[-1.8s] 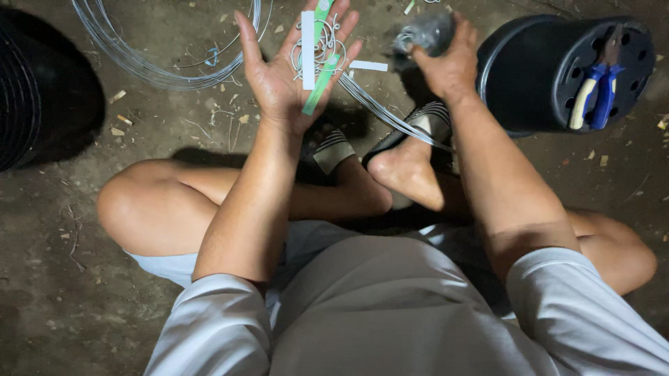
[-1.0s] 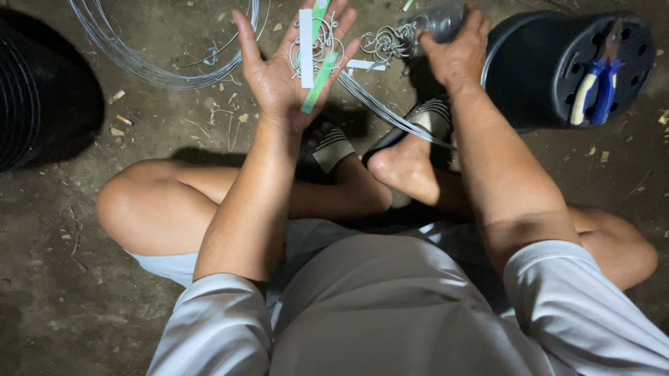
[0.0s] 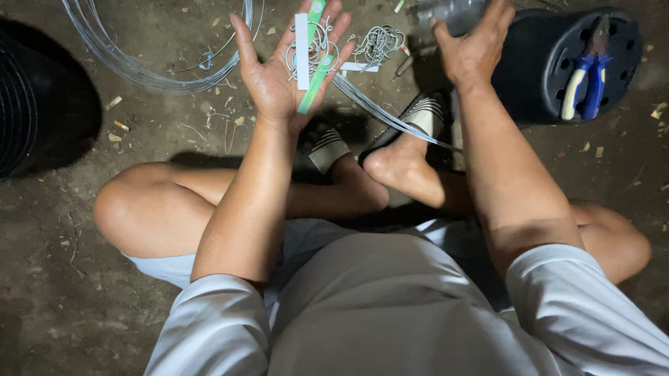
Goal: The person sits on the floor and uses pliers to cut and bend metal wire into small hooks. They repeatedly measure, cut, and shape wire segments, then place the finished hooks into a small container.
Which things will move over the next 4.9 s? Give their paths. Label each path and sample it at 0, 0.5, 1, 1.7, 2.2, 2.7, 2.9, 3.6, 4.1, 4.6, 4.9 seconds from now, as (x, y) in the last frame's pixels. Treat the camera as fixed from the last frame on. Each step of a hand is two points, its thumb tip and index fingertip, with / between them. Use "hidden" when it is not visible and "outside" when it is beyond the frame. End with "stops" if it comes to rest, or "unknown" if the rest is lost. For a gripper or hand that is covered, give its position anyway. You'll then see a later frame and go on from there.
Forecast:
clear plastic cup: (450, 13) (354, 88) (350, 89) (339, 89) (309, 56) (315, 60) (316, 62) (322, 69) (330, 73) (382, 66) (457, 28)
handful of wire hooks with green and white strips: (311, 56) (313, 59) (340, 84) (338, 93) (308, 59) (313, 61) (315, 63) (319, 71) (326, 73) (381, 67) (458, 26)
left hand: (229, 22)/outside (244, 29)/(312, 0) (312, 50)/(346, 43) (321, 63)/(308, 40) (283, 43)/(279, 32) (288, 49)/(287, 39) (290, 53)/(290, 44) (294, 64)/(301, 52) (306, 69)/(313, 60) (353, 84)/(348, 69) (322, 73)/(315, 68)
right hand: (440, 29)/outside (381, 80)/(376, 78) (368, 81)/(363, 78) (366, 86)/(356, 76) (396, 70)/(389, 62) (381, 72)/(373, 62) (381, 71)/(374, 64) (387, 65)/(384, 59) (362, 64)/(365, 55) (419, 63)/(418, 54) (486, 30)/(493, 26)

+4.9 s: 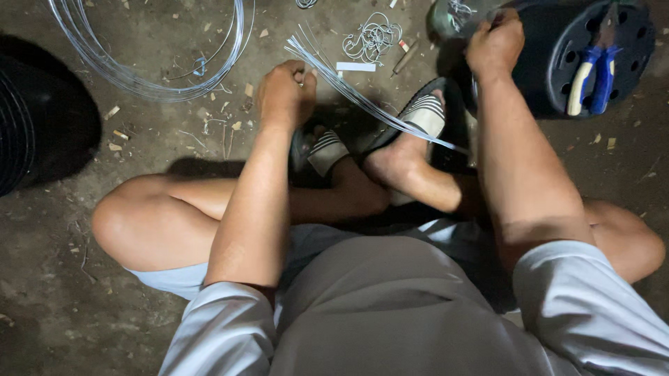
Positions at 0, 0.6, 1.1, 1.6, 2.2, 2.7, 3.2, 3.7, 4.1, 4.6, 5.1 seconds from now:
bundle of cut wires: (364, 103) (364, 103) (364, 103) (364, 103) (364, 103) (364, 103) (372, 107) (363, 99) (359, 108) (350, 115) (353, 119)
single wire hook: hidden hidden hidden hidden (356, 60) (320, 72) (349, 94) hidden hidden hidden hidden
left hand: (314, 74)/(307, 69) (311, 71)/(300, 62) (312, 73)/(304, 64) (314, 76)/(306, 73) (339, 58)/(347, 60) (310, 56)/(318, 55) (352, 90)/(353, 86) (419, 145)/(425, 123) (438, 133)/(439, 118) stops
right hand: (485, 20)/(493, 14) (405, 17)/(404, 17) (386, 26)/(391, 18) outside (371, 56)/(367, 46) (410, 98)/(413, 93) (469, 131)/(470, 133) (458, 145)/(462, 143) (469, 139)/(470, 129) (465, 132)/(467, 120) (465, 133)/(466, 120)

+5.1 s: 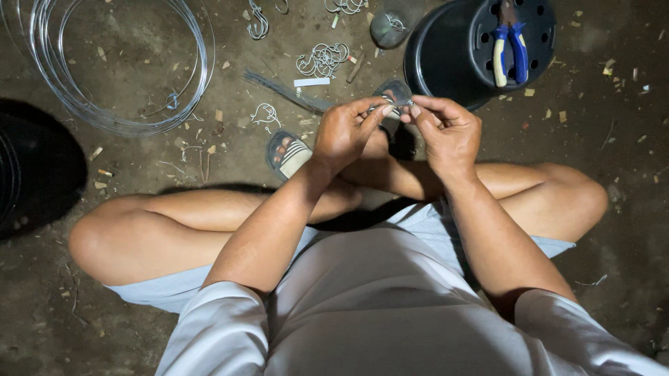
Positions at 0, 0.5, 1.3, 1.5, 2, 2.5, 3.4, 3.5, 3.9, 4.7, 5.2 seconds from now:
bundle of cut wires: (308, 102) (311, 101) (329, 111) (325, 113) (318, 115) (320, 122) stops
few long wire strands: hidden hidden hidden hidden hidden (380, 65) (325, 82) (326, 82) (326, 84) (330, 79) (335, 85)
single wire hook: hidden hidden hidden hidden hidden (380, 96) (272, 75) (271, 75) (271, 75) (306, 74) (306, 72)
left hand: (388, 110)/(386, 102) (390, 115)/(388, 106) (399, 134)/(394, 127) (397, 144)/(393, 136) (393, 147)/(390, 142) (395, 100)/(399, 90) (267, 50)/(279, 53) (265, 49)/(278, 53) (264, 51)/(277, 51) (317, 69)/(321, 64) (321, 71)/(327, 66)
right hand: (415, 109)/(413, 99) (422, 116)/(423, 111) (457, 139)/(453, 126) (469, 156)/(458, 146) (609, 171)/(600, 164) (429, 135)/(417, 132) (394, 110)/(388, 121) (395, 110)/(387, 119) (397, 113)/(389, 115) (391, 115)/(387, 113) (391, 116)/(382, 114)

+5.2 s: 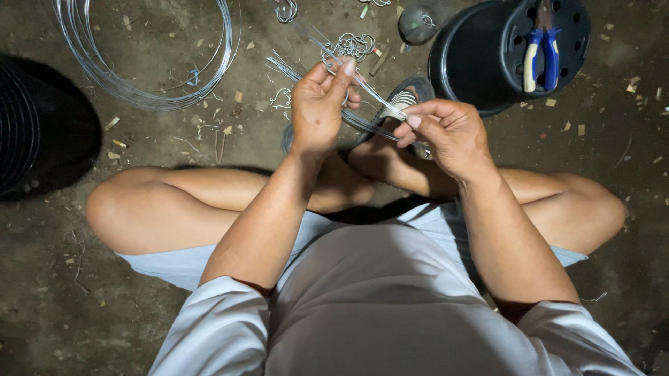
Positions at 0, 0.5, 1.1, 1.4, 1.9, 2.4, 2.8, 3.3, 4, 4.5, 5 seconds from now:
few long wire strands: (361, 81) (356, 79) (318, 57) (315, 58) (334, 70) (459, 91) (439, 76) (381, 90) stops
single wire hook: (333, 66) (334, 67) (295, 61) (291, 62) (290, 65) (319, 75) (342, 83) (300, 34) stops
left hand: (349, 66)/(354, 62) (353, 68)/(357, 63) (295, 38)/(302, 43) (290, 40)/(297, 43) (286, 43)/(293, 47) (339, 90)/(342, 98) (339, 64)/(354, 63) (303, 38)/(314, 18) (306, 38)/(319, 19) stops
right hand: (413, 118)/(404, 115) (409, 119)/(404, 119) (445, 152)/(443, 143) (439, 153)/(428, 135) (430, 125)/(423, 126) (493, 123)/(481, 127) (471, 125)/(455, 138) (439, 144)/(427, 166) stops

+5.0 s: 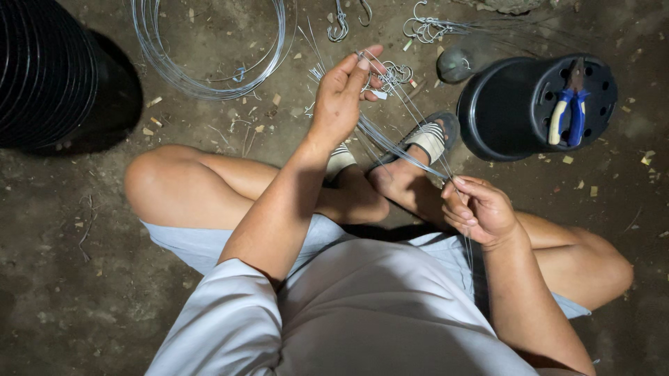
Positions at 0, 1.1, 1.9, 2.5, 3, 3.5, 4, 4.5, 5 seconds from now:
blue and cream pliers: (571, 101) (571, 101) (571, 101) (571, 101) (571, 101) (571, 101) (619, 112) (614, 139) (517, 189)
few long wire strands: (419, 123) (416, 113) (469, 104) (509, 140) (523, 125) (512, 126) (505, 127) (495, 128) (491, 127)
single wire hook: (362, 57) hidden hidden (423, 180) (433, 150) (437, 162) hidden hidden hidden
left hand: (365, 62)/(380, 50) (408, 112)/(419, 98) (430, 146)/(431, 157) (442, 167)/(451, 185) (438, 157)/(435, 152) (438, 168)/(435, 169) (438, 170)/(439, 173) (437, 167)/(437, 175) (436, 164)/(442, 169)
right hand: (462, 180)/(449, 194) (435, 149)/(420, 158) (437, 125)/(431, 127) (647, 66)/(619, 90) unknown

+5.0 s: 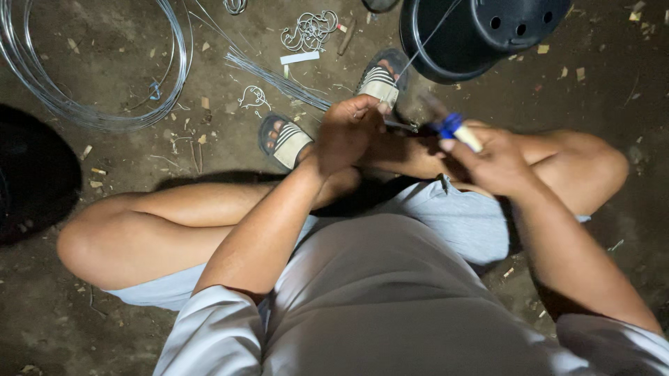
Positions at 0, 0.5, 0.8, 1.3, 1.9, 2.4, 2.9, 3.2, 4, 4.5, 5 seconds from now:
blue and cream pliers: (450, 125) (416, 128) (416, 129) (418, 131) (416, 134) (417, 133) (441, 117) (549, 61) outside stops
few long wire strands: (424, 45) (423, 45) (424, 45) (430, 45) (431, 55) (435, 54) hidden hidden (428, 24) (469, 26) outside
single wire hook: hidden (378, 108) (379, 109) (382, 108) (379, 110) (379, 109) (377, 106) (372, 109) (355, 116) (356, 150) hidden
left hand: (381, 111)/(390, 114) (384, 115)/(389, 120) (385, 116)/(388, 123) (387, 117)/(387, 127) (382, 120)/(384, 128) (381, 121)/(384, 130) (385, 110)/(386, 120) (382, 105)/(386, 116) (364, 94)/(372, 103) (375, 122)/(390, 133) (391, 67)/(401, 79)
right hand: (447, 145)/(445, 142) (426, 148)/(426, 150) (423, 149)/(425, 148) (424, 151)/(429, 154) (420, 153)/(423, 150) (426, 156)/(426, 151) (444, 136)/(455, 133) (540, 85)/(550, 87) (466, 40)/(479, 18) (382, 112)/(378, 120) (472, 9)/(456, 15)

